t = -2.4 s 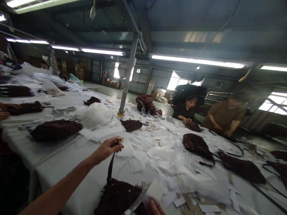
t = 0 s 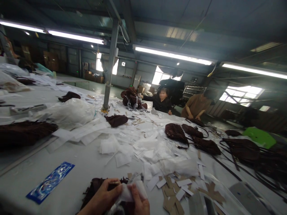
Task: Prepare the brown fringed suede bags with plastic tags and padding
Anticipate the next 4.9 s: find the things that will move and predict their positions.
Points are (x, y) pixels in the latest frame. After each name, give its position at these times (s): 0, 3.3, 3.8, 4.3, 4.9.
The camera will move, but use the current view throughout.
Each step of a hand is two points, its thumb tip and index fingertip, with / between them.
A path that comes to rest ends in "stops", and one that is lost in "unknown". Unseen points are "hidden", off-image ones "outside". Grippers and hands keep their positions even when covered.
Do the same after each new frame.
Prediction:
brown fringed suede bag with strap: (108, 196) (116, 180) (115, 179) (115, 174) (109, 173)
white translucent padding sheet: (134, 191) (127, 164) (121, 163) (120, 159) (125, 152)
left hand: (124, 183)/(118, 191) (124, 165)/(121, 166) (115, 169)/(118, 170) (119, 163)/(117, 164) (116, 156)/(115, 164)
right hand: (132, 183)/(126, 187) (130, 163)/(126, 164) (124, 162)/(122, 168) (123, 157)/(120, 168) (118, 150)/(121, 162)

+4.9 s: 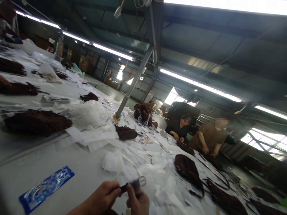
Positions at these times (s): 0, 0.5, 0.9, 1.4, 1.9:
brown fringed suede bag with strap: (112, 211) (109, 210) (101, 211) (97, 213) (98, 213)
white translucent padding sheet: (136, 185) (133, 181) (123, 182) (115, 182) (112, 181)
left hand: (124, 188)/(119, 198) (116, 189)/(113, 198) (103, 196)/(106, 194) (99, 201)/(100, 199) (108, 189)/(111, 192)
right hand: (129, 181)/(128, 198) (122, 181)/(122, 195) (115, 178)/(115, 181) (103, 187)/(104, 187) (100, 198)/(100, 194)

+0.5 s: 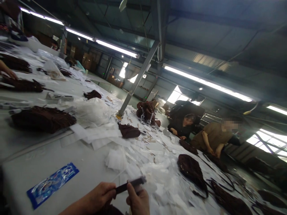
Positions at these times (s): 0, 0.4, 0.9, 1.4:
brown fringed suede bag with strap: (113, 211) (105, 211) (101, 212) (102, 212)
white translucent padding sheet: (138, 182) (127, 183) (119, 181) (116, 180)
left hand: (121, 189)/(117, 198) (107, 196)/(110, 193) (103, 199)/(104, 198) (112, 189)/(114, 192)
right hand: (127, 182)/(126, 195) (119, 178)/(118, 180) (107, 186)/(108, 186) (104, 197)/(104, 193)

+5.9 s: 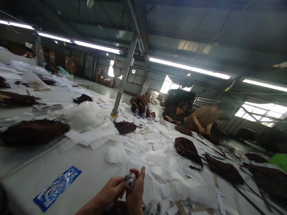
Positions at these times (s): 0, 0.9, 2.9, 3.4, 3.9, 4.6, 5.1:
brown fringed suede bag with strap: (119, 208) (118, 206) (126, 201) outside outside outside outside
white translucent padding sheet: (130, 180) (126, 179) (127, 188) (128, 201) outside outside outside
left hand: (129, 180)/(127, 188) (125, 179)/(116, 190) (126, 186)/(127, 191) unknown
right hand: (144, 167)/(132, 171) (127, 180)/(126, 182) (128, 190)/(131, 182) unknown

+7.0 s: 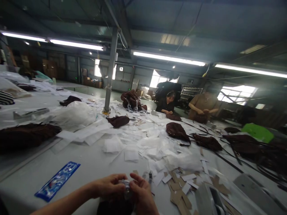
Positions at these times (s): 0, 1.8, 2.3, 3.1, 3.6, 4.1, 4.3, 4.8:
brown fringed suede bag with strap: (116, 205) (131, 202) (128, 198) (125, 200) (124, 200) (124, 202) (125, 202) (128, 200)
white translucent padding sheet: (127, 188) (121, 179) (121, 176) (121, 173) (122, 175) (125, 174) (125, 175) (127, 179)
small brown cardboard piece: hidden (180, 201) (160, 192) (125, 176) (125, 178) (127, 178) (127, 178) (129, 182)
left hand: (126, 187)/(129, 185) (124, 174)/(122, 184) (123, 168)/(122, 178) (122, 166)/(123, 174) (122, 169)/(123, 174) (125, 173)/(126, 178) (125, 172)/(125, 179) (127, 177)/(125, 184)
right hand: (130, 182)/(130, 174) (183, 206)/(180, 208) unknown

